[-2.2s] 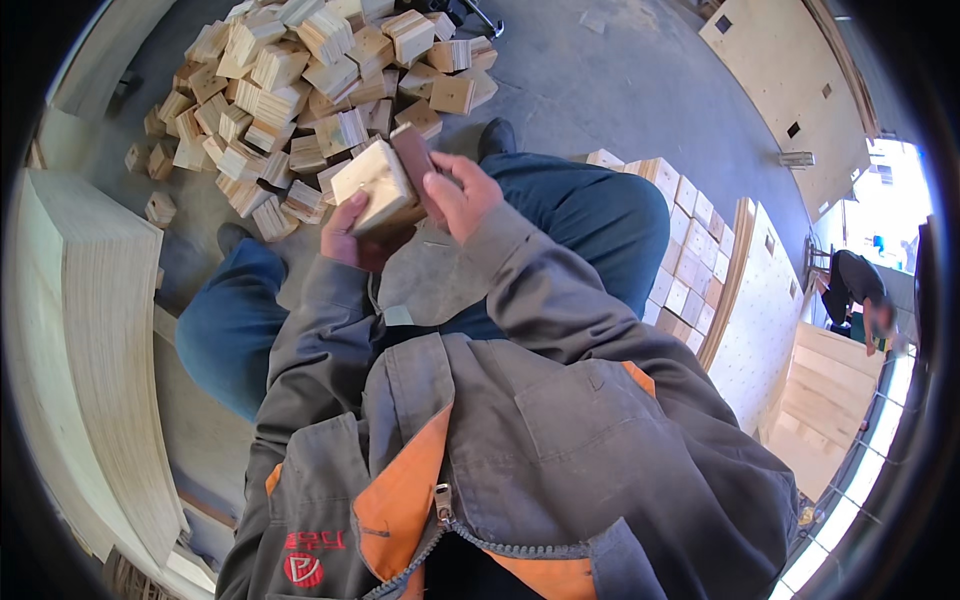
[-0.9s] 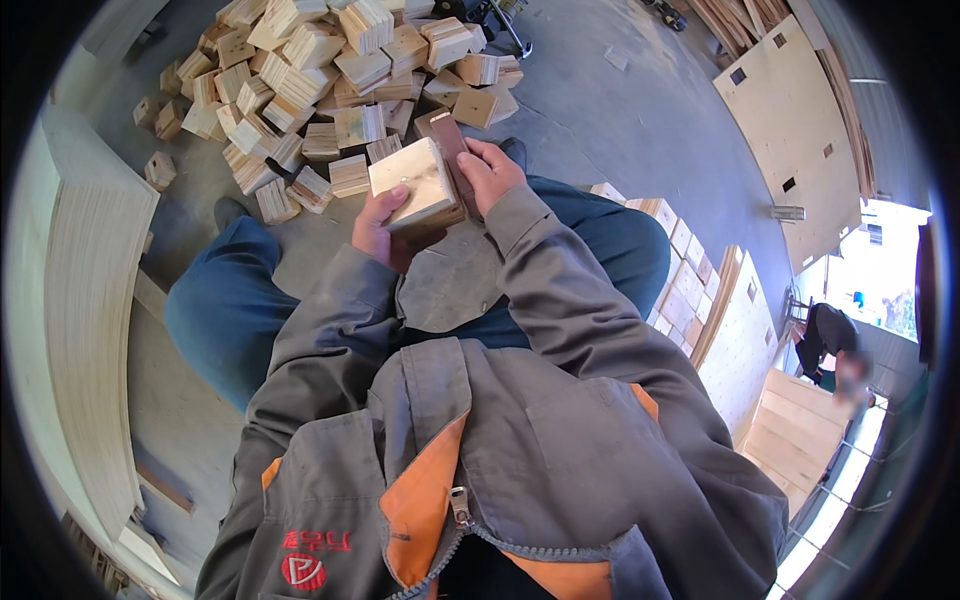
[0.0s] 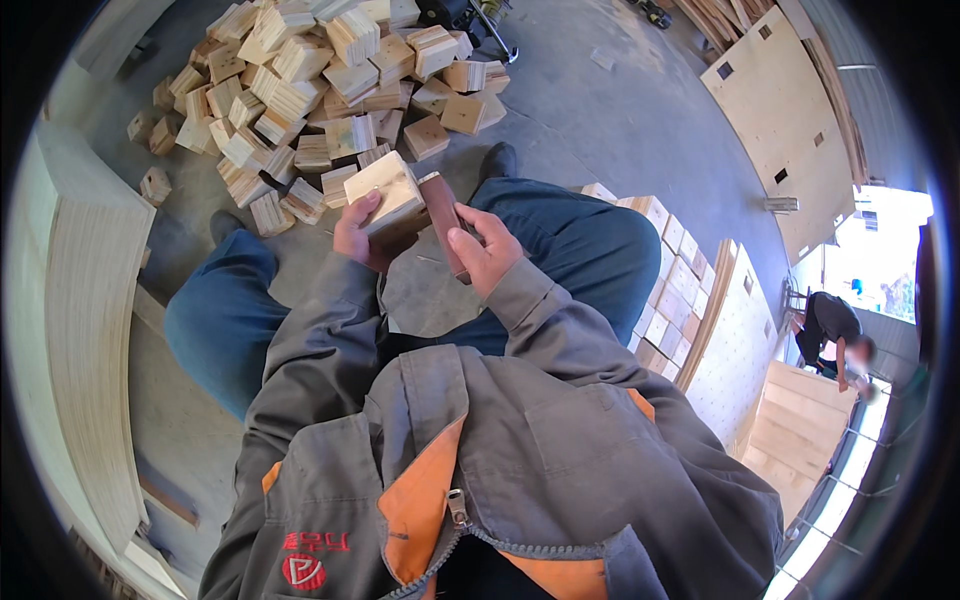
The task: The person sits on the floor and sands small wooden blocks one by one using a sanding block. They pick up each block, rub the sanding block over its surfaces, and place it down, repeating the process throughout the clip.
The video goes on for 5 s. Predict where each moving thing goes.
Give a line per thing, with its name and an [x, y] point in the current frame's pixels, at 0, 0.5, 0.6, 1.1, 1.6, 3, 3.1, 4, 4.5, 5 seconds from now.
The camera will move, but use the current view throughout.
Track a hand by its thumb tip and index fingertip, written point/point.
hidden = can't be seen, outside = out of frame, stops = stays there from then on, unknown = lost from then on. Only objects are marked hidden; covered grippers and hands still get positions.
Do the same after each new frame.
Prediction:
pale square wooden block: [387, 199] [395, 176] [397, 174] [436, 185] [414, 186] [335, 176] [328, 177] [293, 190] [291, 89] [419, 45]
reddish-brown sanding block: [447, 223] [437, 169] [452, 182] [507, 161] [493, 160] [462, 201] [458, 201] [439, 193] [434, 189] [474, 218]
left hand: [374, 196]/[386, 186] [378, 177]/[425, 183] [382, 175]/[423, 180] [422, 178]/[447, 185] [400, 182]/[419, 180] [323, 156]/[339, 159] [316, 159]/[330, 161] [291, 162]/[298, 162] [269, 65]/[285, 59] [407, 20]/[416, 32]
right hand: [454, 236]/[461, 209] [442, 200]/[452, 171] [454, 220]/[462, 189] [501, 188]/[513, 164] [487, 183]/[498, 164] [470, 203]/[468, 199] [463, 205]/[462, 201] [439, 212]/[432, 208] [426, 199]/[423, 198] [475, 222]/[467, 226]

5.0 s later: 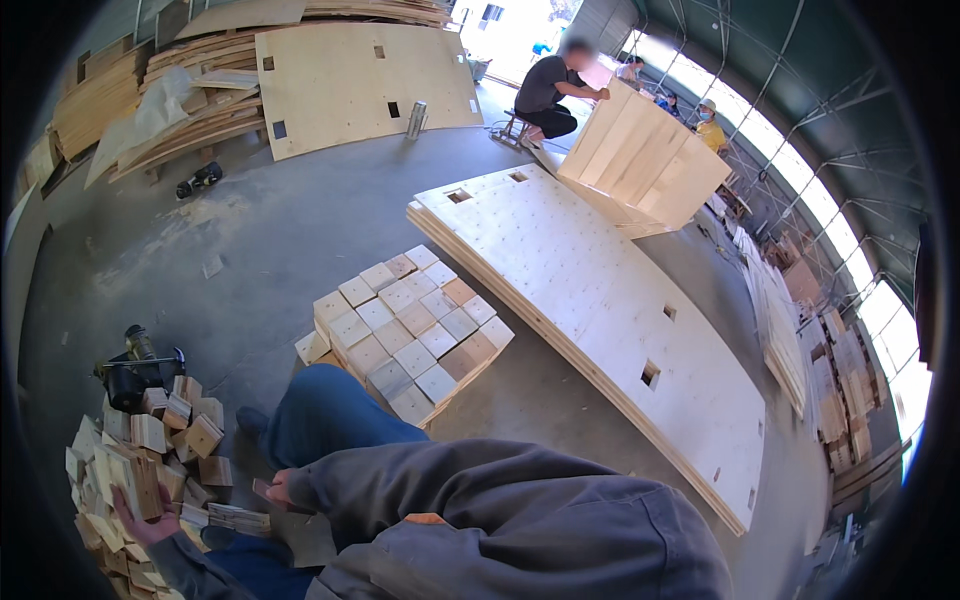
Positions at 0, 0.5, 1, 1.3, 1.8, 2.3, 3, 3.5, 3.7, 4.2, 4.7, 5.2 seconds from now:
pale square wooden block: [129, 483] [145, 482] [153, 455] [152, 455] [147, 472] [151, 472] [157, 472] stops
reddish-brown sanding block: [267, 492] [253, 511] [256, 505] [259, 506] [270, 510] [264, 508] [267, 510] stops
left hand: [111, 487]/[122, 475] [124, 479]/[133, 475] [135, 450]/[145, 447] [135, 451]/[146, 447] [128, 473]/[143, 465] [132, 470]/[145, 462] [138, 472]/[148, 468] stops
right hand: [267, 495]/[274, 498] [260, 515]/[264, 515] [261, 513]/[265, 512] [266, 512]/[269, 508] [277, 512]/[283, 509] [271, 517]/[278, 513] [275, 516]/[280, 512] stops

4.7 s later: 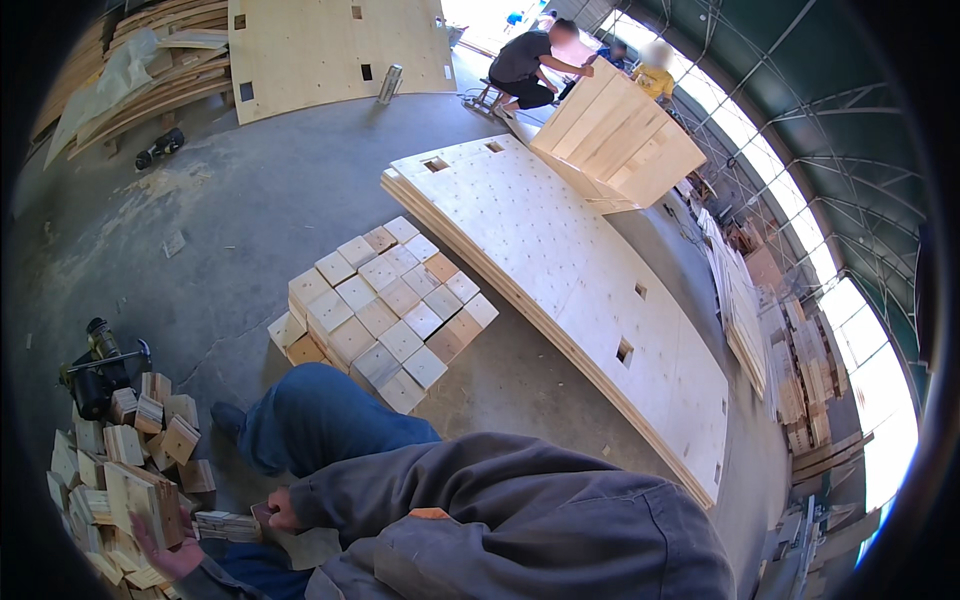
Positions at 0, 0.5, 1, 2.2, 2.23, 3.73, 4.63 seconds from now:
pale square wooden block: [144, 505] [147, 499] [146, 504] [165, 493] [165, 493] [156, 500] [157, 501]
left hand: [128, 512]/[135, 499] [130, 506]/[138, 494] [129, 512]/[135, 499] [146, 504]/[153, 490] [145, 505]/[152, 489] [138, 508]/[148, 491] [137, 509]/[145, 495]

